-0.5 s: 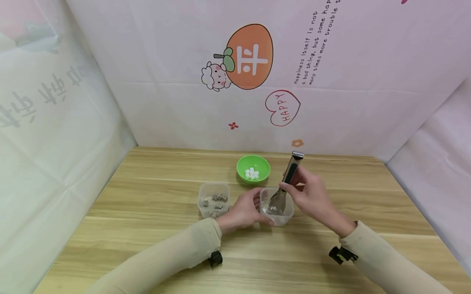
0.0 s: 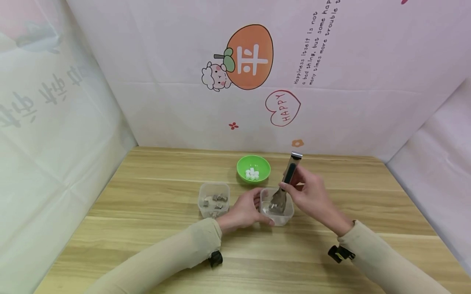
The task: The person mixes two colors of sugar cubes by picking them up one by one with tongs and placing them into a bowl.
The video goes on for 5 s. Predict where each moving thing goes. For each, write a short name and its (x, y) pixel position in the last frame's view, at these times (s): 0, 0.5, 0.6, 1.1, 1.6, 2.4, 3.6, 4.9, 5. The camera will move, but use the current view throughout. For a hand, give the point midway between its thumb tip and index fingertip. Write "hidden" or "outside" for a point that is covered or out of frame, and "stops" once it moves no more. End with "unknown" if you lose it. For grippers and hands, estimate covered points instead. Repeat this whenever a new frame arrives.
right hand: (287, 182) (288, 181) (289, 180) (286, 181) (285, 181) (296, 156) (274, 136) (300, 158) (300, 160)

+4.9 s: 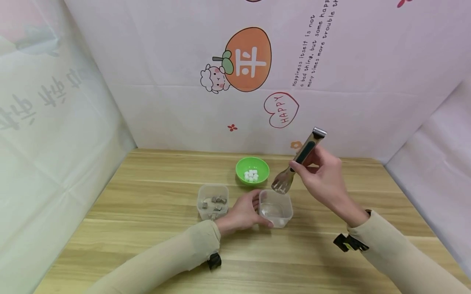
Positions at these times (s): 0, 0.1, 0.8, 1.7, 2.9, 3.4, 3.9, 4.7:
right hand: (298, 159) (299, 161) (291, 181) (282, 183) (284, 182) (289, 178) (296, 164) (282, 137)

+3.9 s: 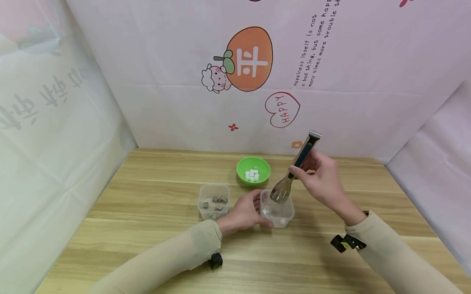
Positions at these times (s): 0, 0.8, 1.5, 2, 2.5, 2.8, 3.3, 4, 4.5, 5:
right hand: (297, 164) (283, 137) (273, 140) (283, 141) (297, 160) (293, 176) (287, 184) (279, 188) (287, 184) (280, 186)

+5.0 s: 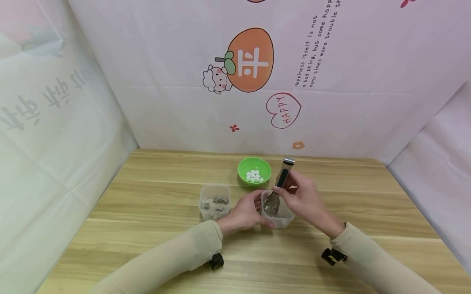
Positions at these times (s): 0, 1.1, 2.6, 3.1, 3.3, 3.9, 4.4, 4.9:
right hand: (280, 186) (294, 159) (263, 140) (273, 144) (280, 148) (293, 159) (294, 163) (291, 174)

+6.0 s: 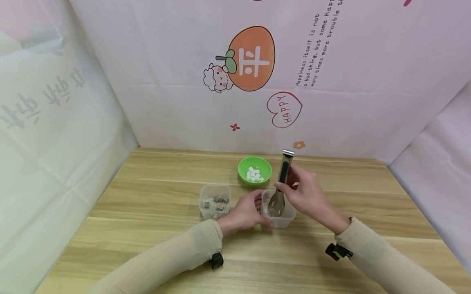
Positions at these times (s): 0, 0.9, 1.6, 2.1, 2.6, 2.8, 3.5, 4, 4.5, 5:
right hand: (282, 182) (285, 184) (288, 182) (293, 178) (301, 167) (302, 160) (295, 137) (281, 136) (273, 135) (274, 135)

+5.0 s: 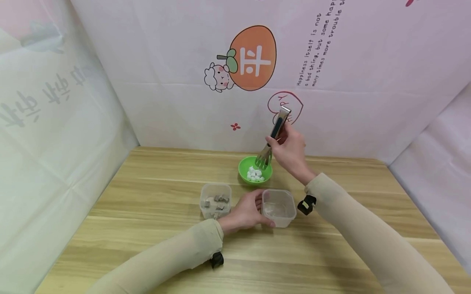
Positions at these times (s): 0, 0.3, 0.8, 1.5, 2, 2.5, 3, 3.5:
clear square plastic container: (279, 208) (279, 208) (279, 208) (279, 208) (279, 209) (279, 208) (282, 208) (288, 208)
left hand: (277, 208) (276, 208) (276, 208) (277, 208) (277, 208) (277, 208) (279, 208) (286, 208)
right hand: (275, 134) (286, 135) (304, 151) (317, 175) (321, 176) (338, 183) (360, 198) (367, 209)

